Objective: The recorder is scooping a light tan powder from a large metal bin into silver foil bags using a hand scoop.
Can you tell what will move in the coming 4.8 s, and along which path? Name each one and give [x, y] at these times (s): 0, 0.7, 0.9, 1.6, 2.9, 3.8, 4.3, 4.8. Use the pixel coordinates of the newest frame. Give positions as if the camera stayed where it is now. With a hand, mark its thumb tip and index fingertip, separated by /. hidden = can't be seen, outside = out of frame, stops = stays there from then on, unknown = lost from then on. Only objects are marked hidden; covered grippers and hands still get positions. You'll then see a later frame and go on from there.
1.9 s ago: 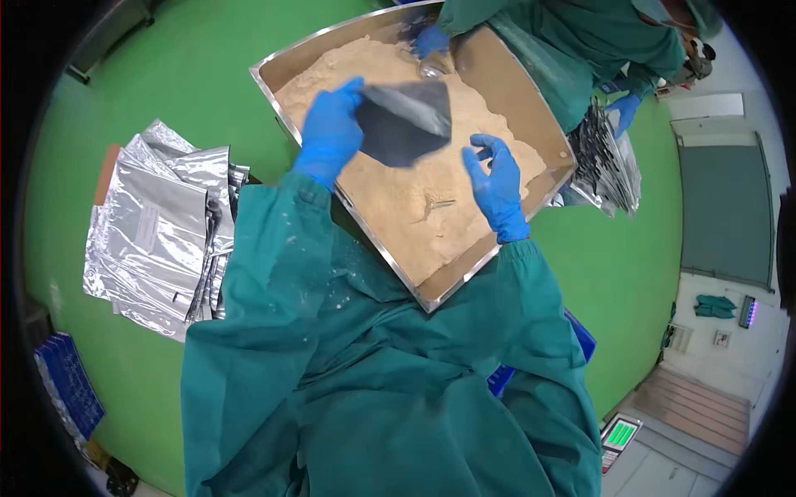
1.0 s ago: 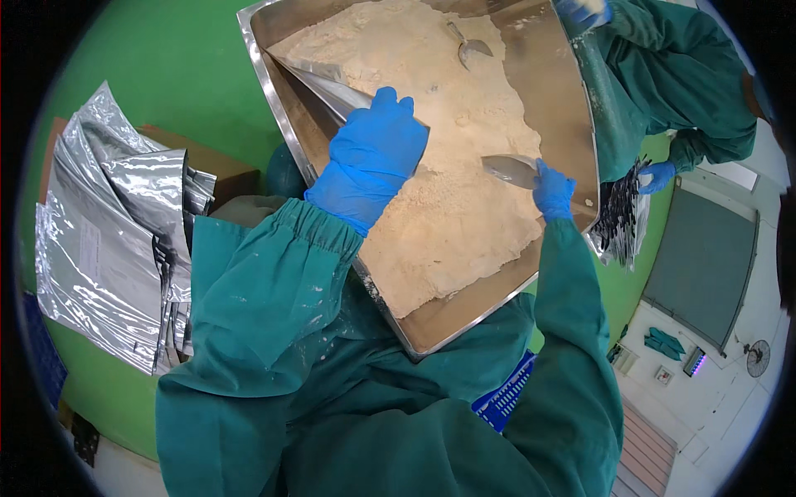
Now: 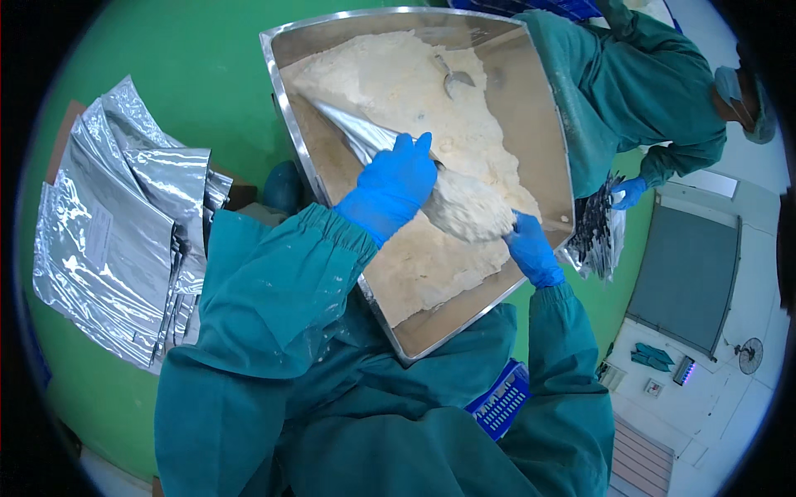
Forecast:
metal hand scoop: [473, 209] [496, 193] [421, 235] [478, 179] [506, 181] [428, 226] stops
silver foil bag: [363, 134] [357, 118] [354, 122] [365, 140] [372, 141] [452, 181] [507, 306] [568, 405]
left hand: [417, 176]/[420, 163] [398, 139]/[414, 115] [399, 143]/[417, 119] [416, 168]/[431, 146] [419, 152]/[435, 122] [420, 152]/[454, 123] [452, 323]/[477, 321] [547, 410]/[560, 409]
right hand: [495, 232]/[489, 214] [523, 206]/[522, 191] [424, 241]/[423, 234] [516, 194]/[514, 175] [547, 212]/[551, 190] [478, 182]/[486, 184] [538, 294]/[540, 290] [584, 407]/[584, 396]

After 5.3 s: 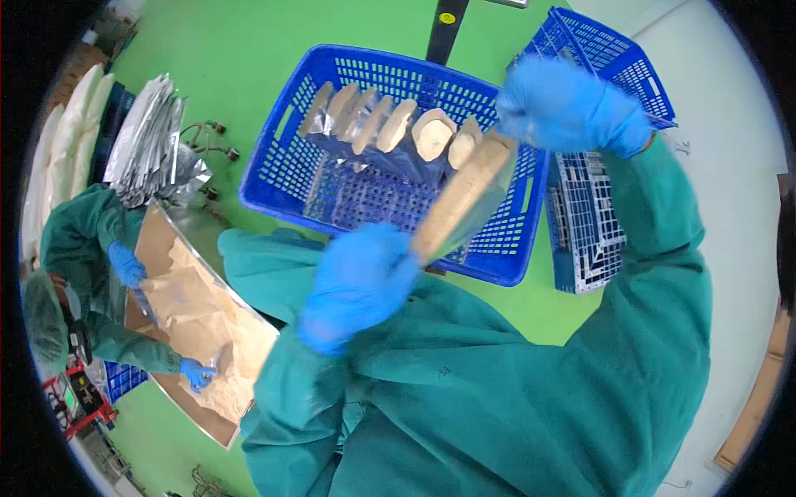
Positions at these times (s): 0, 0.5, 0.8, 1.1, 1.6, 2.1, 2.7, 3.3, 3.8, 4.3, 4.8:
metal hand scoop: [240, 298] [240, 298] [240, 298] [240, 298] [240, 298] [240, 298] [240, 298] [240, 298] [251, 285] [190, 235] [249, 274]
silver foil bag: [466, 199] [491, 167] [497, 157] [482, 160] [482, 160] [482, 160] [482, 160] hidden hidden hidden hidden
silver foil bag: outside outside outside outside outside outside outside [191, 462] [185, 413] stops
left hand: [413, 262]/[399, 258] [254, 302]/[251, 293] [229, 411]/[231, 407] [258, 455]/[257, 455] [281, 427]/[280, 428] [341, 480]/[338, 480] outside [224, 470]/[207, 464] [207, 428]/[195, 427] [203, 432]/[190, 430] [199, 431]/[187, 430]
right hand: [507, 126]/[520, 122] [507, 132]/[508, 129] [513, 124]/[516, 122] [472, 131]/[479, 127] [415, 175]/[423, 167] [491, 149]/[491, 143] [503, 128]/[496, 135] [217, 208]/[217, 207] [239, 288]/[232, 287] [175, 231]/[174, 234] [225, 268]/[224, 268]

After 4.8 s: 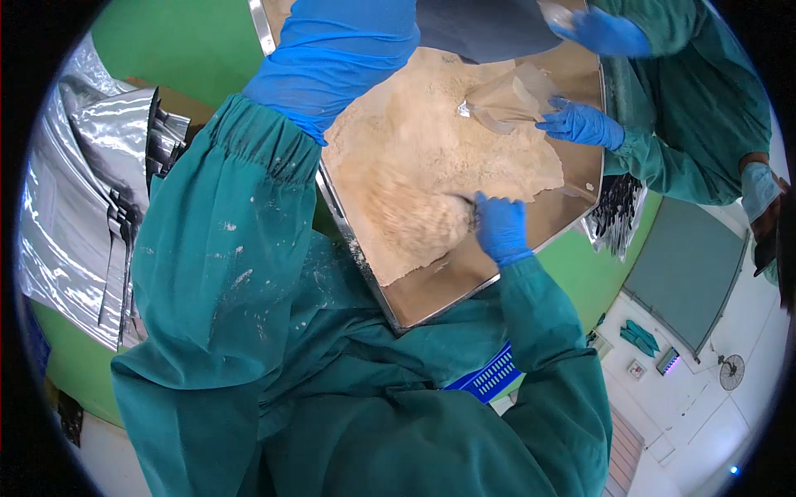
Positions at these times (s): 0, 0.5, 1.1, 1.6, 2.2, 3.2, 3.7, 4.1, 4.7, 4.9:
metal hand scoop: [453, 215] [483, 192] [506, 152] [453, 187] [499, 106] [489, 186] [568, 140] [421, 200] [508, 155] [566, 209]
silver foil bag: [479, 27] [479, 59] [371, 22] [379, 25] [362, 60] [381, 75] [393, 77] [387, 75] [394, 94] [393, 89]
left hand: outside [427, 28]/[426, 19] [412, 72]/[431, 49] [421, 89]/[433, 67] [430, 107]/[440, 87] [432, 118]/[438, 105] [446, 103]/[460, 83] [444, 102]/[463, 80] [455, 125]/[475, 103] [458, 123]/[478, 95]
right hand: [488, 215]/[486, 204] [492, 189]/[491, 183] [528, 163]/[527, 147] [472, 202]/[470, 181] [536, 144]/[544, 115] [523, 202]/[517, 183] [588, 177]/[601, 153] [437, 197]/[440, 187] [542, 195]/[562, 168] [578, 241]/[595, 220]

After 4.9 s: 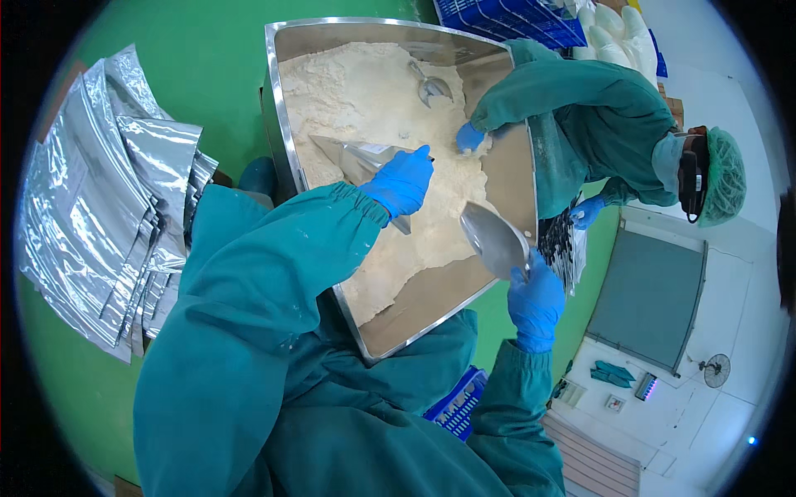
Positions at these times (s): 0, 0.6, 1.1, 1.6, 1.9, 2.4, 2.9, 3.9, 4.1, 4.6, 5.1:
metal hand scoop: [495, 241] [414, 246] [422, 257] [372, 262] [441, 270] [436, 225] [440, 260] [412, 248] stops
silver foil bag: [362, 162] [348, 157] [407, 206] [360, 162] [360, 163] [361, 169] [408, 199] [451, 249] [464, 310] [558, 417] [455, 424]
left hand: [411, 188]/[426, 165] [393, 181]/[426, 159] [398, 185]/[446, 160] [392, 189]/[403, 181] [399, 193]/[419, 181] [403, 195]/[434, 177] [411, 185]/[444, 162] [413, 259]/[443, 257] [426, 321]/[445, 315] [558, 424]/[557, 422] [443, 450]/[436, 441]
right hand: [512, 269]/[524, 250] [440, 264]/[446, 250] [448, 277]/[452, 272] [393, 266]/[395, 256] [470, 286]/[468, 275] [467, 245]/[475, 229] [457, 278]/[461, 275] [496, 256]/[491, 254] [504, 301]/[502, 298] [581, 420]/[581, 410] [482, 407]/[480, 403]

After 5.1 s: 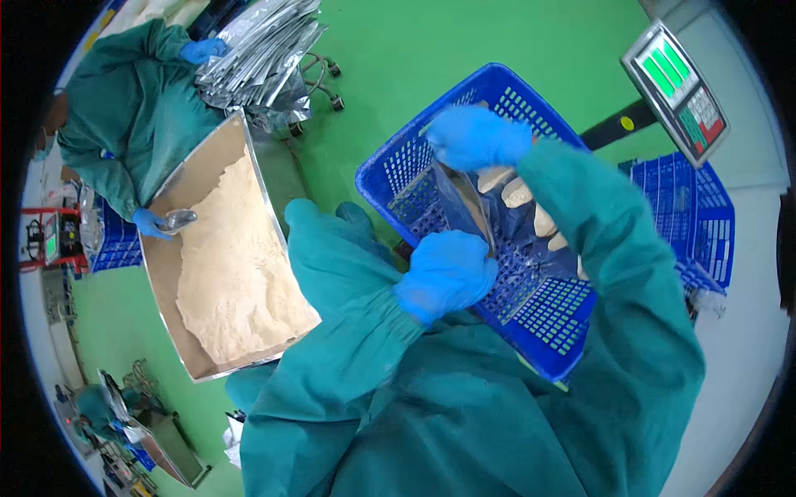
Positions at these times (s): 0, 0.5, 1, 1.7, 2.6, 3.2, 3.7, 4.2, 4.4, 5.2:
silver foil bag: [466, 205] [448, 168] [428, 177] stops
silver foil bag: [234, 441] [234, 441] [234, 441] [234, 441] [234, 441] [234, 441] [234, 441] [234, 441] [234, 441] [226, 383]
left hand: [482, 262]/[468, 263] [416, 179]/[414, 180] [291, 202]/[280, 201] [201, 361]/[189, 357] [288, 454]/[285, 453] [296, 449]/[282, 450] [302, 458]/[288, 459] [301, 450]/[285, 455] [302, 450]/[287, 455] [218, 473]/[214, 471]
right hand: [446, 148]/[448, 144] [471, 137]/[477, 140] [470, 138]/[479, 146] [273, 301]/[277, 283] [276, 291]/[282, 293] [389, 121]/[394, 136] [447, 155]/[450, 144] [421, 97]/[413, 91] [291, 148]/[284, 144] [240, 336]/[234, 327]

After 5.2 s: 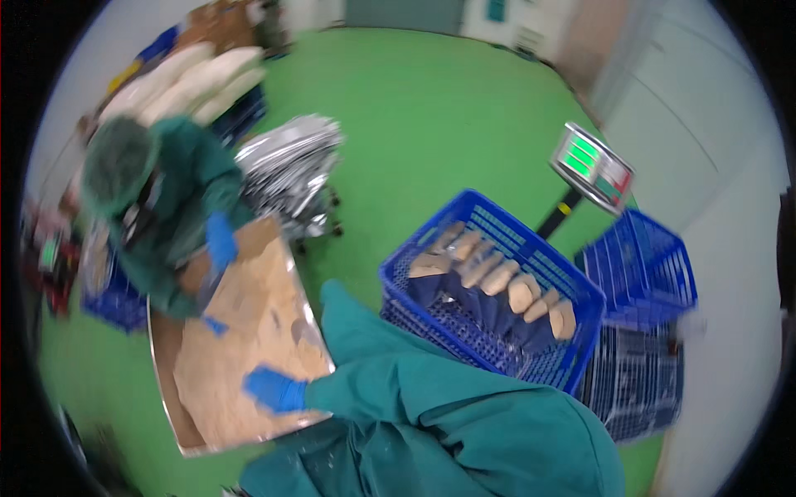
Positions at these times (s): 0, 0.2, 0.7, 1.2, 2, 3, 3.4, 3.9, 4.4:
metal hand scoop: [300, 332] [300, 332] [306, 329] [312, 326] [322, 313] [231, 364] [292, 299] [328, 355] [248, 343]
silver foil bag: [244, 476] [240, 455] [235, 398] [211, 396] [211, 419] [223, 412] [225, 412] [225, 415] [229, 407]
left hand: outside [214, 447]/[206, 438] [217, 429]/[200, 408] [205, 412]/[201, 405] [220, 397]/[213, 391] [229, 386]/[222, 380] [227, 387]/[218, 380] [228, 390]/[219, 381] [235, 382]/[224, 372]
right hand: [257, 400]/[251, 391] [214, 417]/[209, 412] [261, 372]/[259, 361] [301, 314]/[300, 311] [319, 305]/[313, 305] [228, 355]/[221, 351] [290, 280]/[284, 277] [322, 352]/[323, 351] [244, 328]/[240, 323]

